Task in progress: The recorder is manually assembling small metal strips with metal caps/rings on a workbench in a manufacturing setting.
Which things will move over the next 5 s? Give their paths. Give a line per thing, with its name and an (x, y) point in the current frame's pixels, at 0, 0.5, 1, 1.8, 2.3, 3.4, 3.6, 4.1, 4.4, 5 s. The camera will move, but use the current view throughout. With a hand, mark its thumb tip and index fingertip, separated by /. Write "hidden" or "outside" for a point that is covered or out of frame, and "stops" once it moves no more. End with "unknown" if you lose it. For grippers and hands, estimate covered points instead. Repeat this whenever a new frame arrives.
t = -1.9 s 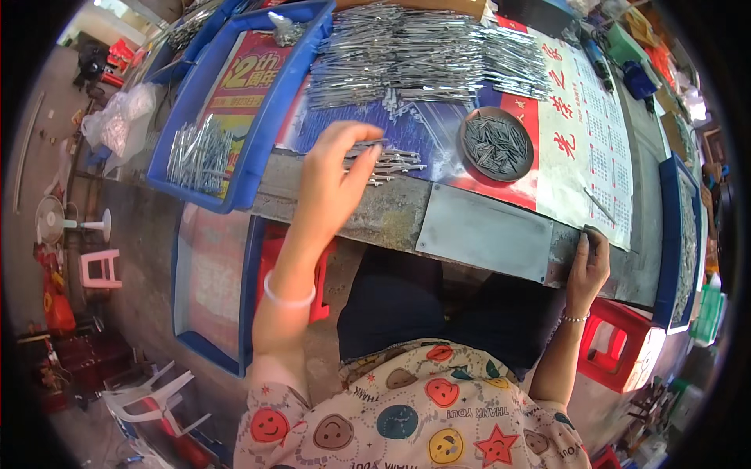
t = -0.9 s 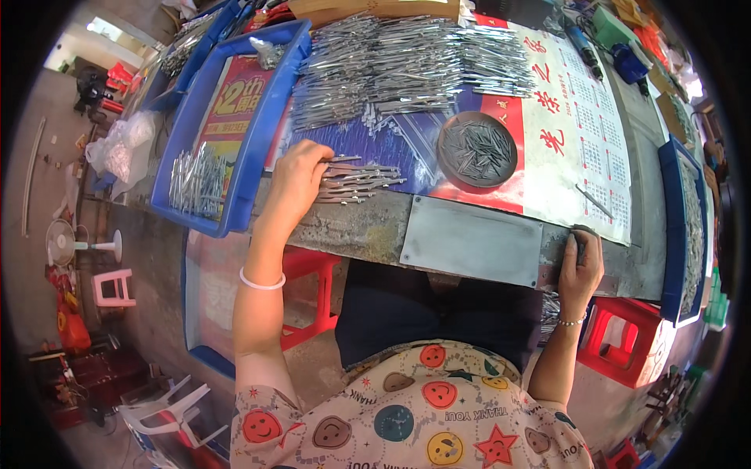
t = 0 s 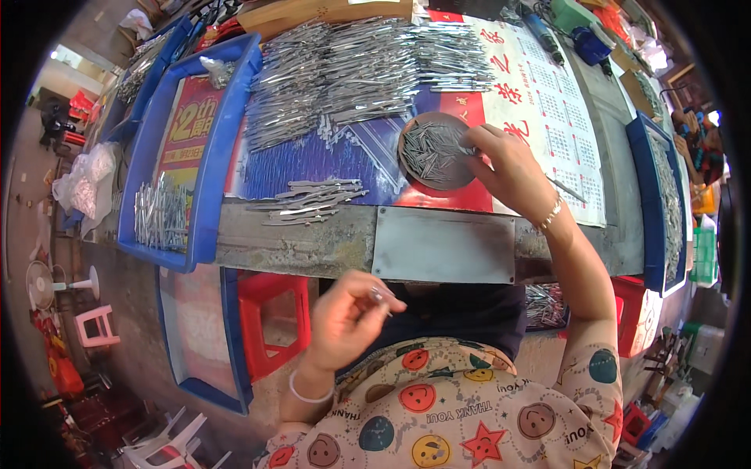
flat silver metal strip: (380, 300) (432, 315) (426, 317) (444, 303) (447, 310) (449, 314) (452, 317) (456, 317) stops
left hand: (383, 304)/(385, 295) (431, 326)/(434, 318) (428, 328)/(429, 320) (439, 316)/(438, 306) (439, 319)/(438, 310) (436, 322)/(434, 316) (439, 326)/(440, 329) (443, 324)/(447, 328) stops
right hand: (475, 157)/(474, 143) (459, 145)/(454, 140) (471, 161)/(463, 146) (483, 274)/(476, 279) (485, 298)/(476, 287) (474, 298)/(473, 291) (476, 294)/(473, 293) (471, 292)/(472, 295) (472, 292)/(476, 296) (471, 295)/(477, 300)

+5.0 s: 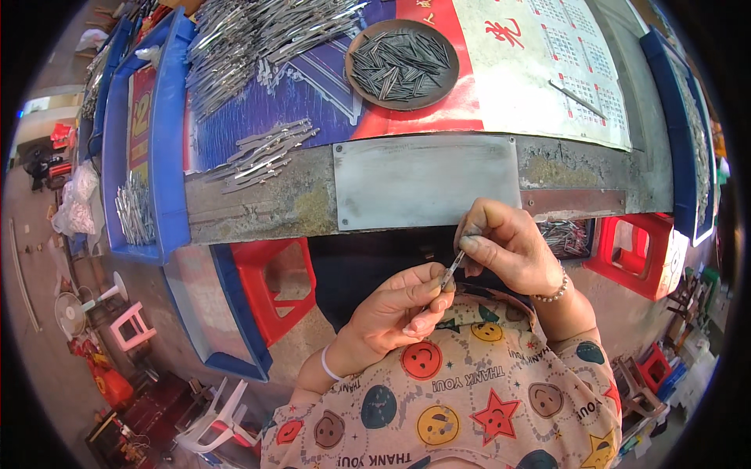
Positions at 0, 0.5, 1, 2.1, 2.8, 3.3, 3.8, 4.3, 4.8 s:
flat silver metal strip: (451, 272) (450, 267) (455, 266) (452, 267) (423, 115) (435, 2) hidden hidden hidden
small dark metal pin: (461, 253) (463, 247) (467, 244) (462, 247) (464, 78) (453, 4) hidden hidden hidden
left hand: (432, 281)/(443, 285) (434, 272)/(445, 277) (438, 271)/(447, 279) (435, 272)/(442, 280) (424, 129)/(420, 124) (424, 1)/outside (291, 42)/(289, 38) (264, 133)/(262, 127) (237, 120)/(227, 121)
right hand: (463, 243)/(473, 247) (466, 232)/(473, 238) (471, 230)/(474, 236) unknown

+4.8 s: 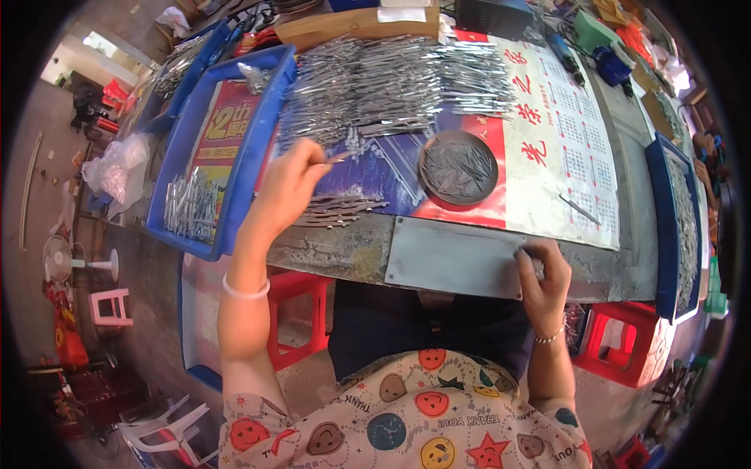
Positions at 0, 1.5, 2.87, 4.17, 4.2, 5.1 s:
flat silver metal strip: (334, 158) (450, 311) (449, 322) (452, 342) (452, 342) (457, 333)
small dark metal pin: hidden (476, 285) (464, 309) (464, 330) (464, 330) (471, 328)
left hand: (327, 171)/(318, 168) (439, 321)/(443, 310) (440, 332)/(443, 323) (443, 351)/(448, 350) (442, 351)/(447, 350) (440, 341)/(447, 327)
right hand: (520, 256)/(524, 253) (479, 292)/(471, 279) (471, 294)/(474, 297) (470, 315)/(480, 318) (469, 316)/(480, 318) (478, 321)/(481, 322)

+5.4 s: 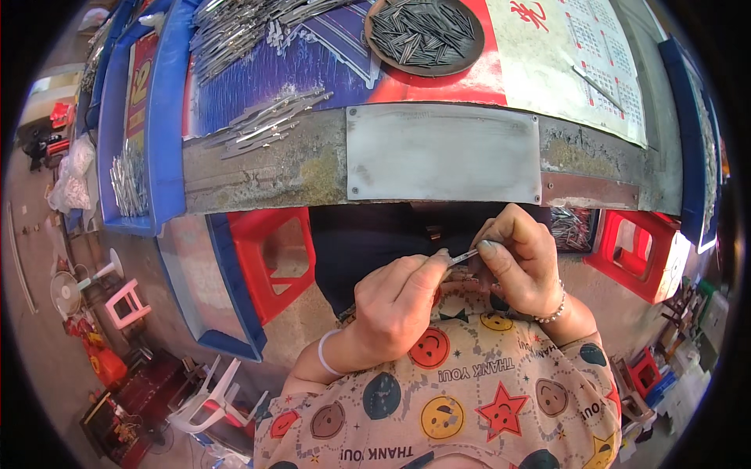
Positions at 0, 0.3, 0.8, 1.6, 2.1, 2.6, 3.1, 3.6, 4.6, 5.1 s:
flat silver metal strip: (456, 259) (453, 259) (455, 262) (467, 229) outside hidden hidden hidden hidden hidden
small dark metal pin: (474, 251) (469, 251) (470, 254) (494, 219) outside hidden hidden hidden hidden hidden
left hand: (429, 274)/(442, 253) (425, 276)/(437, 253) (429, 280)/(441, 254) (440, 241)/(446, 221) outside outside (253, 117)/(249, 106) (267, 176)/(263, 162) (263, 102)/(268, 92) (259, 111)/(265, 94)
right hand: (481, 245)/(489, 248) (475, 244)/(485, 250) (475, 247)/(490, 251) (517, 210)/(512, 213) (537, 177)/(549, 175) (536, 177)/(547, 175) (552, 160)/(554, 159) outside (574, 134)/(563, 119) (538, 161)/(527, 150)

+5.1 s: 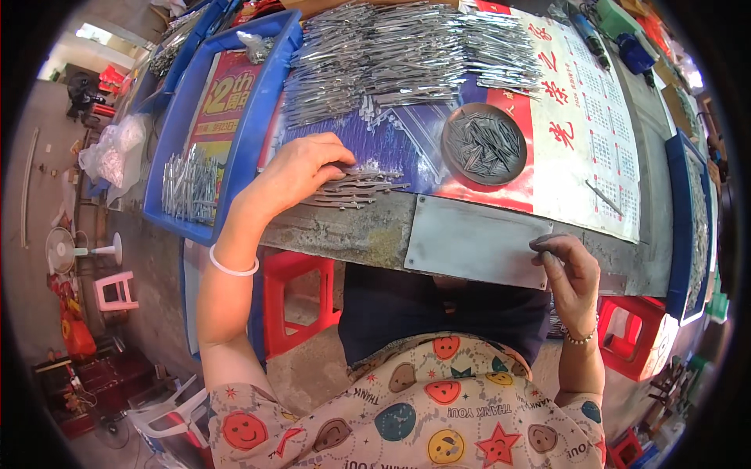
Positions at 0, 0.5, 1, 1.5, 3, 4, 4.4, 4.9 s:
flat silver metal strip: hidden hidden hidden hidden (451, 314) (469, 295) (470, 299) (471, 305)
small dark metal pin: hidden hidden hidden hidden hidden (497, 266) (497, 286) (490, 295)
left hand: (340, 172)/(349, 159) (337, 166)/(350, 152) (301, 340)/(294, 331) outside (439, 331)/(456, 314) (457, 311)/(467, 293) (459, 312)/(468, 299) (459, 316)/(466, 305)
right hand: (548, 256)/(541, 247) (523, 256)/(522, 249) (521, 258)/(523, 252) (536, 246)/(537, 237) (501, 145)/(496, 128) (502, 266)/(492, 249) (507, 274)/(506, 272) (497, 282)/(498, 283)

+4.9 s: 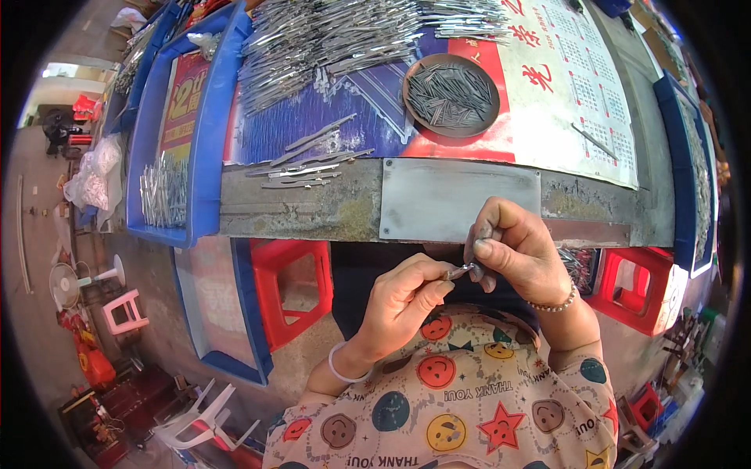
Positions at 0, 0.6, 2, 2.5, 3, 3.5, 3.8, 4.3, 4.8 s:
flat silver metal strip: (458, 272) (455, 273) (460, 290) (454, 293) (455, 290) (463, 277) (475, 198) (475, 30) hidden
small dark metal pin: (474, 259) (473, 259) (474, 281) (468, 274) (467, 272) (476, 256) (494, 182) (496, 34) hidden
left hand: (446, 285)/(452, 273) (445, 287)/(452, 274) (447, 301)/(451, 289) (436, 298)/(458, 312) (440, 293)/(457, 307) (446, 280)/(467, 295) (458, 207)/(474, 204) (473, 23)/(473, 17) (347, 99)/(350, 91)
right hand: (479, 243)/(482, 245) (479, 239)/(482, 244) (478, 272)/(484, 274) (473, 256)/(476, 264) (472, 253)/(476, 263) (484, 235)/(481, 246) (555, 199)/(553, 190) (541, 194)/(544, 192) (542, 195)/(545, 194)

